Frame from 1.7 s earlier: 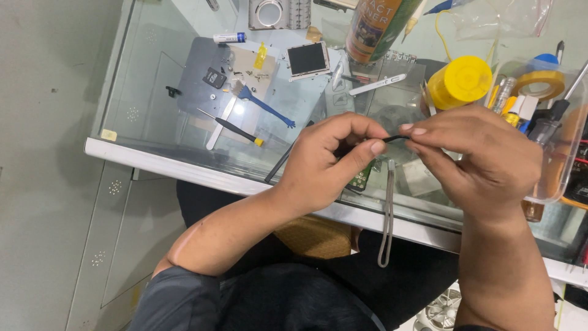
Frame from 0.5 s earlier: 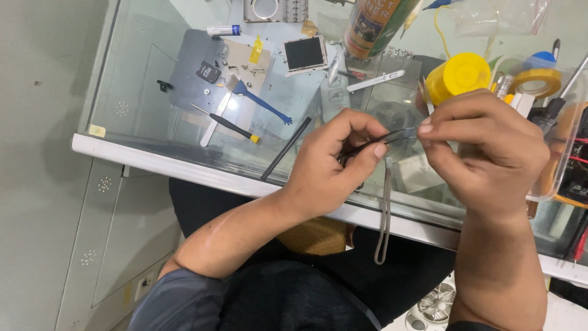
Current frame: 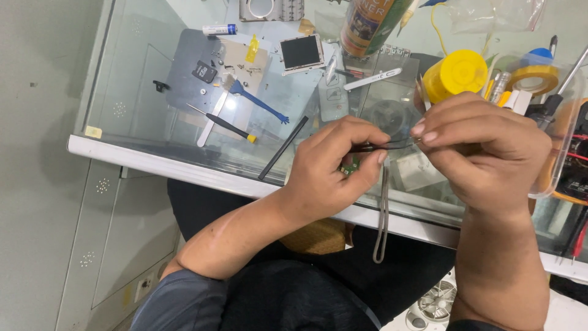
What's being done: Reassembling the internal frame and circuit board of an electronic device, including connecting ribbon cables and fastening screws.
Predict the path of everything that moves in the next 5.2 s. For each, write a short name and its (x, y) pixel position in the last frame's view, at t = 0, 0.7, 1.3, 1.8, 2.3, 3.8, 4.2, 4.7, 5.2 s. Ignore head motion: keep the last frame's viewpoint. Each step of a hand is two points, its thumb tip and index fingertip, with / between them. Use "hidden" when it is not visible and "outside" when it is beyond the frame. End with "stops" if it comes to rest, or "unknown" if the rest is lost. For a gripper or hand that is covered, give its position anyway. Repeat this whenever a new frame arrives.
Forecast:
black curved tweezers: (370, 147) (349, 119) (286, 165) (297, 167) (302, 115) (215, 145) (212, 149) hidden hidden
opened camera body with green circuit board and strap: (349, 167) (349, 167) (330, 159) (317, 177) (347, 117) (256, 157) (256, 161) (356, 166) (352, 157)
flat silver scalpel handle: (373, 79) (373, 79) (373, 79) (373, 79) (373, 79) (373, 79) (373, 79) (381, 96) (388, 91)
left hand: (381, 152)/(382, 142) (361, 125)/(363, 111) (306, 174)/(300, 138) (315, 200)/(299, 154) (348, 152)/(319, 91) (256, 180)/(233, 123) (256, 188)/(233, 125) (347, 187)/(332, 140) (340, 101)/(348, 89)
right hand: (417, 134)/(425, 139) (425, 108)/(429, 105) (358, 186)/(361, 133) (380, 152)/(363, 135) (435, 121)/(415, 103) (396, 130)/(376, 102) (383, 132)/(373, 95) (431, 122)/(400, 74) (433, 121)/(411, 85)

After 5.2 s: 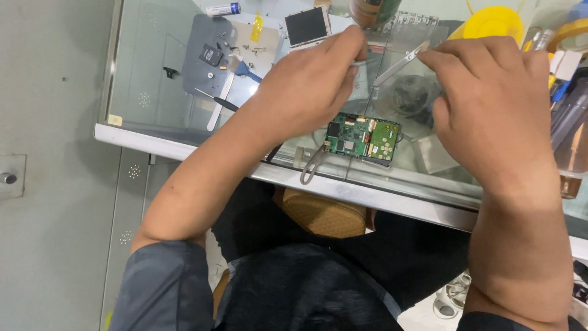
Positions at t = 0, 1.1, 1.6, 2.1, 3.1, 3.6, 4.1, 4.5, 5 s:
black curved tweezers: hidden hidden hidden hidden (364, 60) (347, 93) (360, 99) (374, 99) (394, 99)
left hand: (345, 76)/(353, 63) (349, 32)/(366, 23) (353, 32)/(365, 30) (350, 35)/(361, 36) (358, 61)/(370, 56) (363, 93)/(375, 88) (375, 101)/(385, 90) (376, 97)/(391, 90) (375, 90)/(389, 88)
right hand: (452, 93)/(426, 53) (447, 97)/(421, 54) (446, 99)/(420, 58) (444, 99)/(419, 58) (418, 79)/(413, 44) (394, 102)/(405, 83) (410, 95)/(414, 87) (424, 88)/(415, 85) (419, 91)/(411, 87)

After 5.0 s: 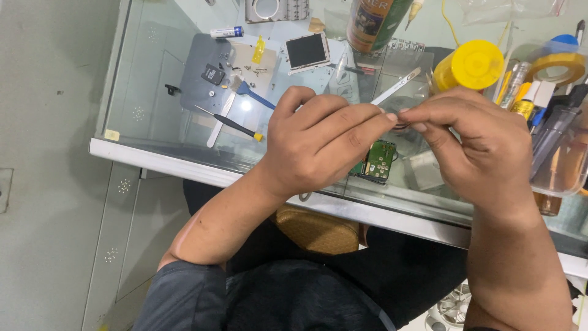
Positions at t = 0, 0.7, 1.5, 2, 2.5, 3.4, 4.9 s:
black curved tweezers: (395, 126) (397, 125) (343, 146) (320, 155) (328, 169) (330, 171) hidden
opened camera body with green circuit board and strap: (372, 161) (372, 161) (372, 161) (372, 161) (365, 155) (364, 157) (360, 157)
left hand: (377, 117)/(390, 116) (382, 117)/(389, 116) (346, 137)/(352, 134) (327, 157)/(334, 150) (344, 165)/(355, 162) stops
right hand: (414, 117)/(407, 113) (413, 119)/(405, 113) (420, 110)/(409, 90) (396, 151)/(383, 134) (384, 166)/(375, 159) (373, 167)/(374, 157) (383, 158)/(374, 146)

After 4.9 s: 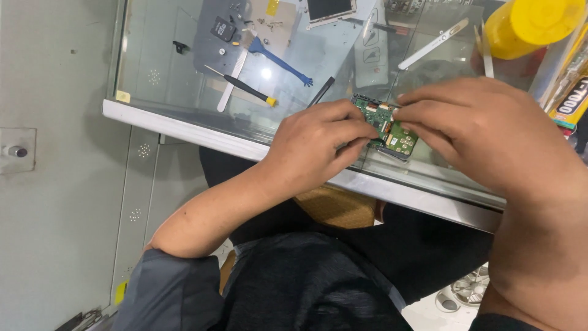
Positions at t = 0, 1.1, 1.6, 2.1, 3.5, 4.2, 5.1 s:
black curved tweezers: hidden hidden (336, 131) (378, 50) (389, 82) (389, 83) (364, 69)
opened camera body with green circuit board and strap: (384, 127) hidden (366, 133) (366, 133) (382, 127) (382, 128) (393, 114)
black precision screwdriver with yellow cap: (243, 86) (237, 85) (316, 59) (484, 135) (429, 131) (428, 130) (421, 139)
left hand: (365, 140)/(376, 135) (358, 127)/(363, 109) (343, 133)/(359, 127) (387, 77)/(380, 54) (400, 118)/(383, 80) (399, 117)/(383, 80) (383, 86)/(369, 74)
right hand: (411, 129)/(401, 114) (262, 110)/(263, 81) (352, 65)/(352, 48) (513, 139)/(518, 119) (452, 137)/(453, 122) (447, 136)/(444, 119) (395, 153)/(419, 137)

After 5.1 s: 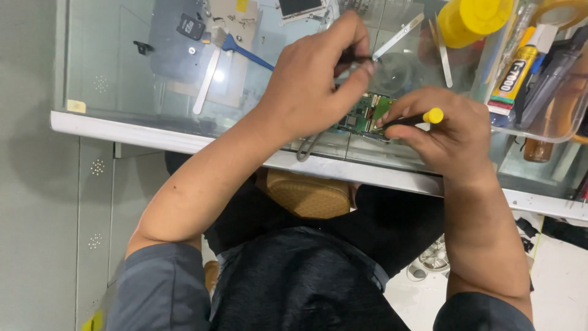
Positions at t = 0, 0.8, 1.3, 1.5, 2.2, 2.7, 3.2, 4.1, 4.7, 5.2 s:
black curved tweezers: (355, 59) (376, 138) (385, 146) (376, 145) (381, 134) (383, 126) (375, 143) (343, 82) (353, 97) (355, 97)
black precision screwdriver with yellow cap: (407, 120) (397, 123) (397, 125) (397, 126) (409, 123) (404, 121) (428, 101) (478, 57) (412, 137) (397, 144)
left hand: (372, 74)/(361, 63) (402, 122)/(420, 112) (417, 120)/(426, 124) (421, 137)/(428, 116) (418, 133)/(438, 126) (427, 137)/(427, 113) (410, 120)/(443, 125) (356, 89)/(358, 75) (348, 139)/(353, 83) (347, 140)/(351, 85)
right hand: (384, 136)/(403, 119) (386, 133)/(398, 125) (380, 129)/(383, 115) (386, 142)/(380, 113) (385, 132)/(398, 111) (394, 140)/(395, 124) (397, 135)/(393, 121) (465, 78)/(459, 71) (419, 135)/(392, 108) (406, 141)/(381, 117)

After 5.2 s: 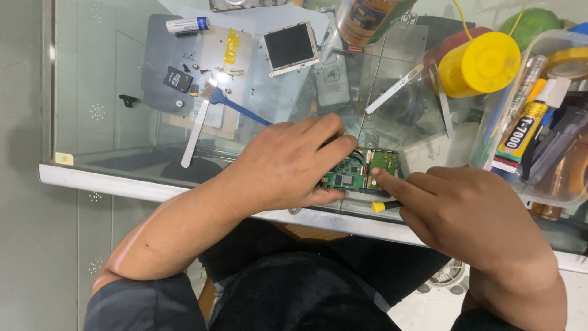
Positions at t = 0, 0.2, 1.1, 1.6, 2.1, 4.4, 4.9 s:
black curved tweezers: (349, 155) (350, 155) (343, 202) (345, 203) (337, 202) (162, 72) (170, 72)
opened camera body with green circuit board and strap: (360, 171) (361, 171) (380, 168) (378, 166) (369, 176) (363, 181) (363, 181)
black precision screwdriver with yellow cap: (393, 204) (390, 211) (414, 192) (412, 196) (458, 167) hidden hidden
left hand: (341, 196)/(344, 146) (339, 197)/(344, 144) (366, 197)/(376, 164) (364, 180)/(376, 163) (354, 195)/(369, 171) (161, 72)/(167, 72) (163, 65)/(174, 73)
right hand: (402, 200)/(377, 175) (405, 205)/(378, 178) (424, 187)/(409, 167) (422, 192)/(407, 172) (472, 171)/(441, 157) unknown

